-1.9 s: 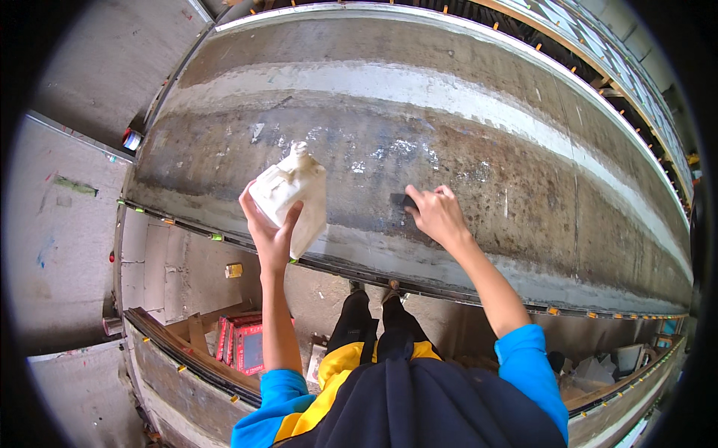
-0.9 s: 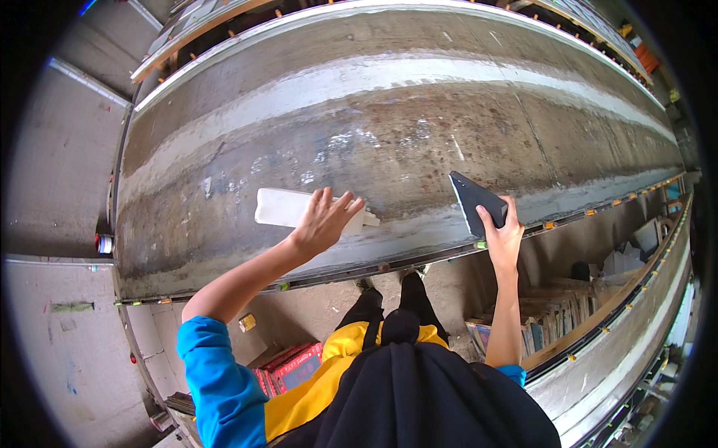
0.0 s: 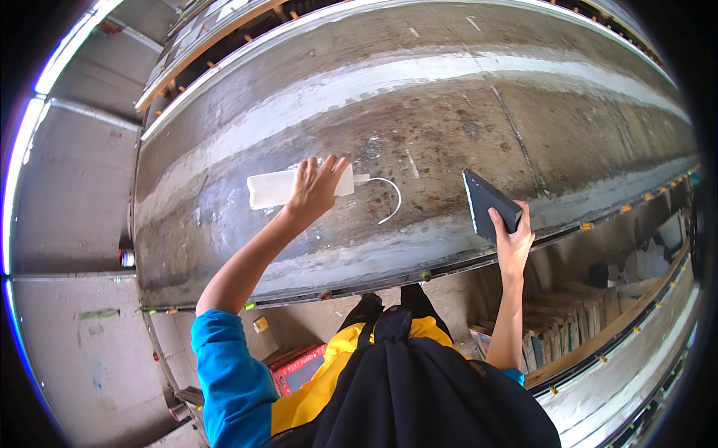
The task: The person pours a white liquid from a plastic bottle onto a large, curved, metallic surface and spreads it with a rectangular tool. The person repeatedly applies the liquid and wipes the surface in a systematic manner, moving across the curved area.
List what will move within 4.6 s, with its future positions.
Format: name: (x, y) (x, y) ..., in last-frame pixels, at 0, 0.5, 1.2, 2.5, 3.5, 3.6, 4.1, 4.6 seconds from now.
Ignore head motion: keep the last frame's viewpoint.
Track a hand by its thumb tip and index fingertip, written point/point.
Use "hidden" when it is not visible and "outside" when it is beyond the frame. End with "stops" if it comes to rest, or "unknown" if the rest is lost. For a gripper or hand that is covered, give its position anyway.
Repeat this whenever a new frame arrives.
white plastic bottle: (301, 185) (300, 224) (247, 227) (220, 234) (234, 261) (232, 261) (212, 234) (213, 209)
black rectangular scraper: (488, 205) (422, 190) (343, 210) (324, 243) (368, 231) (374, 207) (320, 217) (339, 139)
left hand: (327, 189)/(344, 162) (330, 231)/(338, 201) (271, 227)/(255, 195) (227, 239)/(201, 228) (240, 261)/(209, 258) (237, 262)/(207, 258) (216, 235)/(192, 229) (218, 211)/(196, 199)
right hand: (493, 209)/(508, 203) (425, 186)/(444, 171) (355, 216)/(356, 200) (342, 247)/(322, 244) (388, 230)/(370, 223) (381, 211)/(370, 196) (314, 207)/(327, 174) (348, 151)/(345, 135)

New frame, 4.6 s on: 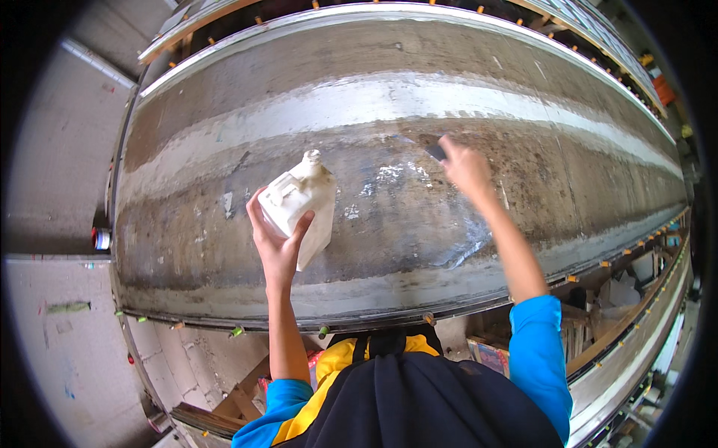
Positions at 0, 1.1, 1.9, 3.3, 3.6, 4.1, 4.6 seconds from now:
white plastic bottle: (300, 207) (352, 196) (318, 211) (326, 221) (319, 217) (337, 209) (337, 219)
black rectangular scraper: (438, 151) (471, 232) (453, 196) (411, 160) (401, 147) (425, 198) (468, 228)
left hand: (313, 212)/(267, 188) (360, 202)/(322, 168) (331, 215)/(287, 188) (342, 226)/(291, 213) (335, 222)/(288, 205) (349, 218)/(303, 185) (347, 226)/(301, 191)
right hand: (446, 166)/(445, 149) (461, 241)/(474, 230) (465, 179)/(486, 162) (417, 154)/(409, 146) (422, 152)/(408, 146) (435, 216)/(431, 200) (468, 243)/(475, 231)

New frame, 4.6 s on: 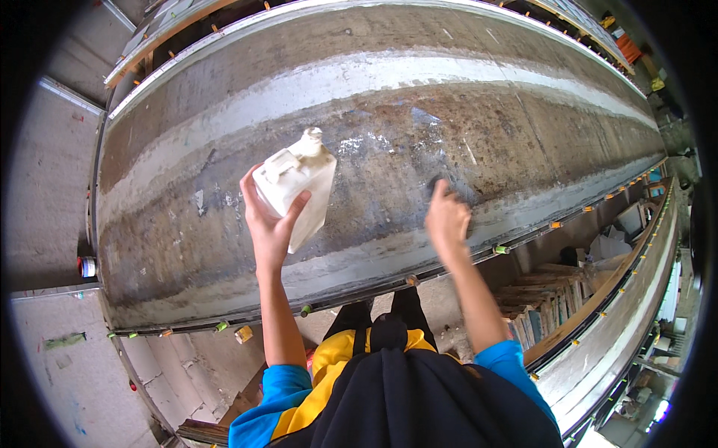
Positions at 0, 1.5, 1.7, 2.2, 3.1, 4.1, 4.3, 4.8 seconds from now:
white plastic bottle: (297, 187) (254, 189) (264, 178) (295, 151) (375, 82) (368, 90) (340, 95) (278, 103)
black rectangular scraper: (438, 188) (410, 121) (394, 104) (392, 101) (535, 158) (477, 91) (435, 97) (395, 100)
left hand: (308, 192)/(261, 165) (265, 190)/(223, 179) (279, 177)/(236, 164) (314, 155)/(274, 131) (394, 90)/(413, 75) (383, 92)/(362, 57) (350, 95)/(318, 67) (289, 106)/(250, 89)
right hand: (440, 204)/(445, 190) (409, 118)/(412, 102) (396, 113)/(395, 97) (393, 106)/(384, 93) (542, 155)/(547, 154) (472, 94)/(479, 87) (438, 94)/(442, 90) (409, 100)/(410, 93)

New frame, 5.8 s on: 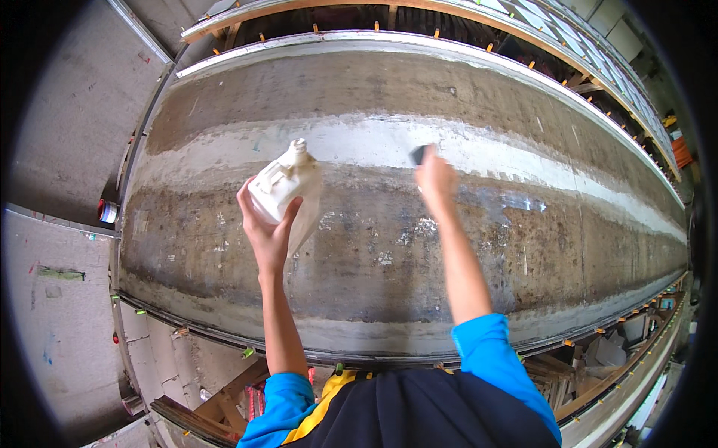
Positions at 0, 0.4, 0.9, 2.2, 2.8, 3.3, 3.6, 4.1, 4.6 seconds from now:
white plastic bottle: (286, 190) (258, 200) (246, 218) (342, 255) (359, 254) (417, 268) (441, 280) (442, 274) (464, 260)
black rectangular scraper: (421, 156) (368, 178) (368, 167) (474, 247) (464, 224) (495, 254) (497, 210) (493, 236) (490, 271)
left hand: (297, 200)/(252, 181) (269, 207)/(230, 193) (259, 223)/(219, 212) (357, 258)/(305, 250) (376, 259)/(324, 246) (432, 273)/(384, 259) (455, 282)/(414, 268) (454, 279)/(415, 260) (471, 273)/(450, 237)
right hand: (421, 164)/(427, 157) (388, 182)/(383, 171) (383, 179)/(375, 162) (484, 232)/(471, 234) (476, 228)/(465, 221) (515, 254)/(499, 251) (510, 214)/(496, 205) (503, 231)/(492, 227) (511, 268)/(497, 262)

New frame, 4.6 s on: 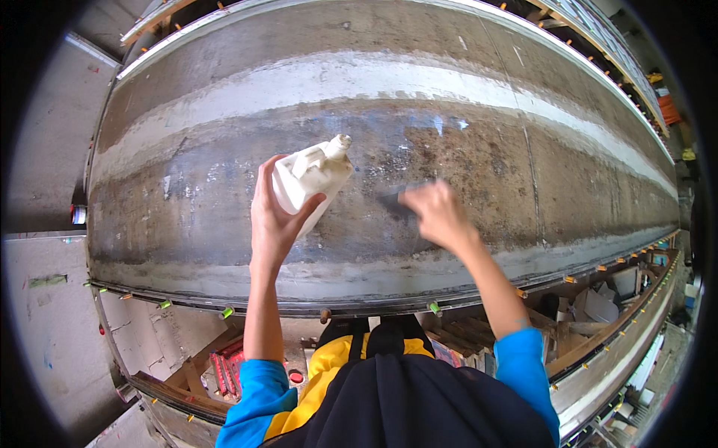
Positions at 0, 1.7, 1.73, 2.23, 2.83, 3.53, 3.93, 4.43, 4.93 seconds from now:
white plastic bottle: (311, 181) (365, 215) (365, 216) (376, 232) (363, 219) (417, 202) (493, 188) (481, 167) (437, 180)
black rectangular scraper: (398, 204) (409, 109) (408, 112) (411, 183) (446, 250) (549, 285) (582, 283) (587, 263) (545, 195)
left hand: (325, 197)/(287, 157) (382, 224)/(330, 202) (381, 227)/(328, 205) (394, 239)/(346, 214) (383, 228)/(360, 183) (434, 223)/(462, 219) (498, 210)/(525, 204) (491, 186)/(518, 165) (445, 191)/(440, 143)
right hand: (427, 200)/(407, 193) (418, 121)/(408, 111) (417, 126)/(407, 116) (438, 175)/(424, 174) (451, 253)/(441, 248) (548, 294)/(558, 291) (579, 291)/(585, 288) (587, 269)/(590, 267) (542, 200)/(553, 191)

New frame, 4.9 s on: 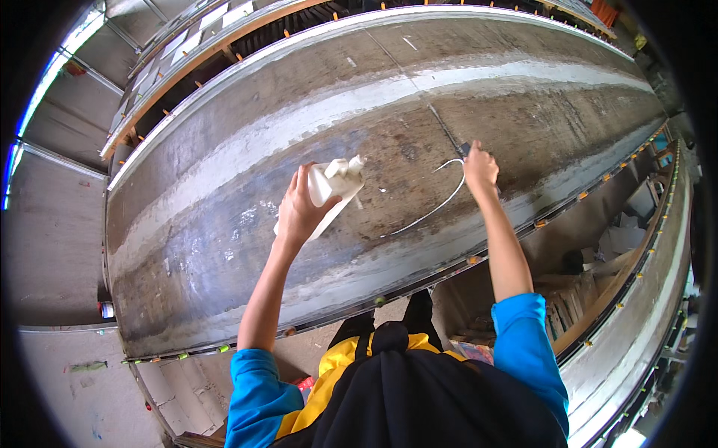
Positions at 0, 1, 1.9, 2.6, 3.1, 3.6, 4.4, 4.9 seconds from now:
white plastic bottle: (325, 195) (286, 201) (256, 227) (255, 229) (239, 221) (225, 225) (242, 264) (255, 270)
black rectangular scraper: (468, 153) (434, 170) (326, 147) (378, 215) (359, 209) (341, 175) (355, 188) (374, 237)
left hand: (338, 200)/(313, 166) (288, 205)/(262, 189) (255, 232)/(227, 233) (248, 235)/(216, 240) (236, 227)/(218, 214) (221, 229)/(208, 217) (238, 269)/(211, 269) (248, 273)/(225, 274)
right hand: (467, 160)/(474, 146) (426, 177)/(432, 168) (334, 147)/(325, 144) (395, 208)/(387, 199) (365, 201)/(372, 183) (347, 185)/(341, 168) (357, 199)/(348, 179) (378, 225)/(370, 218)

